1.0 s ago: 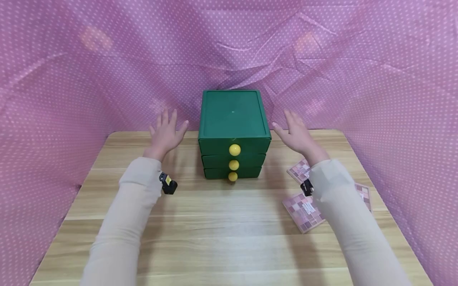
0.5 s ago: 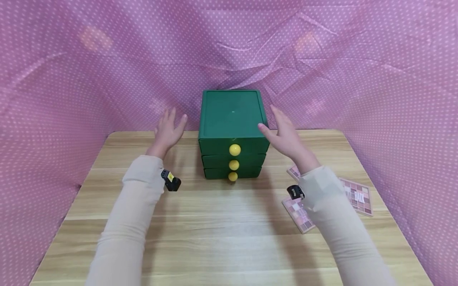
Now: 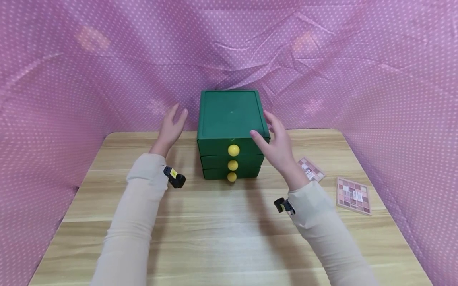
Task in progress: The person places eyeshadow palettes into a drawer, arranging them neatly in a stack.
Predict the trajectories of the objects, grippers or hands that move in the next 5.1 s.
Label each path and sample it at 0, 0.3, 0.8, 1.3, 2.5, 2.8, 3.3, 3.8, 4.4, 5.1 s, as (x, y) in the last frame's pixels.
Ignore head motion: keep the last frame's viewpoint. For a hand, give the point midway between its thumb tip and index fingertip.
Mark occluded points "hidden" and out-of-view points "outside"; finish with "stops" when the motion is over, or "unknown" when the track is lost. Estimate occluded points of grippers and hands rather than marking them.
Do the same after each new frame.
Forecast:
green plastic drawer with yellow knob: (233, 147) (233, 147) (233, 147) (233, 147) (233, 147) (232, 148) (234, 156) (235, 164) (235, 172) (236, 183)
left hand: (180, 107) (178, 105) (187, 104) (194, 104) (200, 107) stops
right hand: (254, 121) (254, 132) (248, 147) (235, 150) (229, 148) (229, 150) (230, 160) (231, 169) (232, 177) (232, 189)

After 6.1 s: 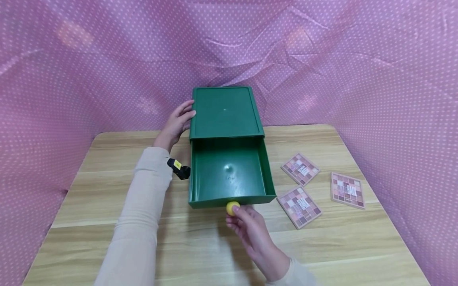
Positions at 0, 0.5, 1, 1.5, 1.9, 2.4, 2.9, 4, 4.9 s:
right hand: (229, 207) (228, 207) (234, 214) (257, 214) (280, 211) (296, 207) (297, 214) (301, 216) (305, 210)

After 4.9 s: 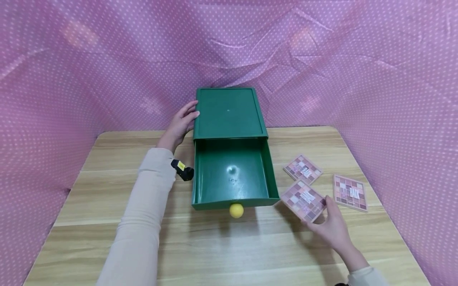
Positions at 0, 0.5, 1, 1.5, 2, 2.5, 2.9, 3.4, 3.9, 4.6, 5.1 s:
pink square eyeshadow palette: (303, 201) (313, 182) (317, 166) (311, 151) (288, 146) (259, 153) (242, 164) (226, 170) (219, 174) (217, 180) (219, 183)
right hand: (309, 210) (321, 190) (324, 178) (321, 159) (302, 153) (273, 158) (255, 165) (238, 167) (228, 170) (226, 178) (228, 182)

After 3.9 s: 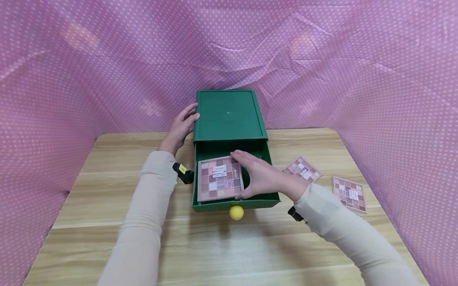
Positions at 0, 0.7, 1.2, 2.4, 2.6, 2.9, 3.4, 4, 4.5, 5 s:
pink square eyeshadow palette: (220, 178) (218, 184) (219, 186) stops
right hand: (230, 174) (228, 182) (230, 187) (266, 144) (287, 135) (308, 135) (316, 151) (311, 166) (305, 175) (302, 181)

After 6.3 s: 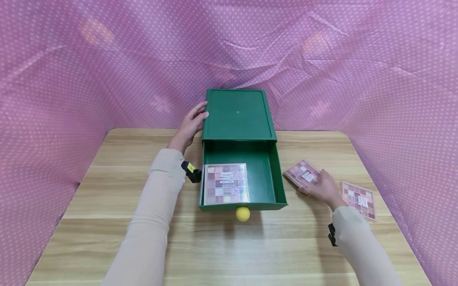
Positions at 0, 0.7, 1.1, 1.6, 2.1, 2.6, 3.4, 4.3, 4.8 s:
pink square eyeshadow palette: (302, 175) (306, 168) (311, 158) (318, 140) (318, 131) (302, 130) (267, 147) (245, 175) (236, 176)
right hand: (309, 179) (313, 170) (317, 163) (320, 149) (320, 142) (305, 137) (276, 150) (253, 174) (244, 174)

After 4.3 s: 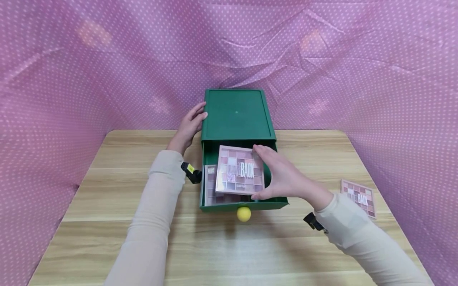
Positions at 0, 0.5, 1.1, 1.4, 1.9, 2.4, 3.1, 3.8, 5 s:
pink square eyeshadow palette: (240, 170) (233, 172) (226, 175) stops
right hand: (249, 170) (240, 170) (233, 173) (232, 176) (231, 172) (236, 162) (267, 144) (310, 143) (352, 172)

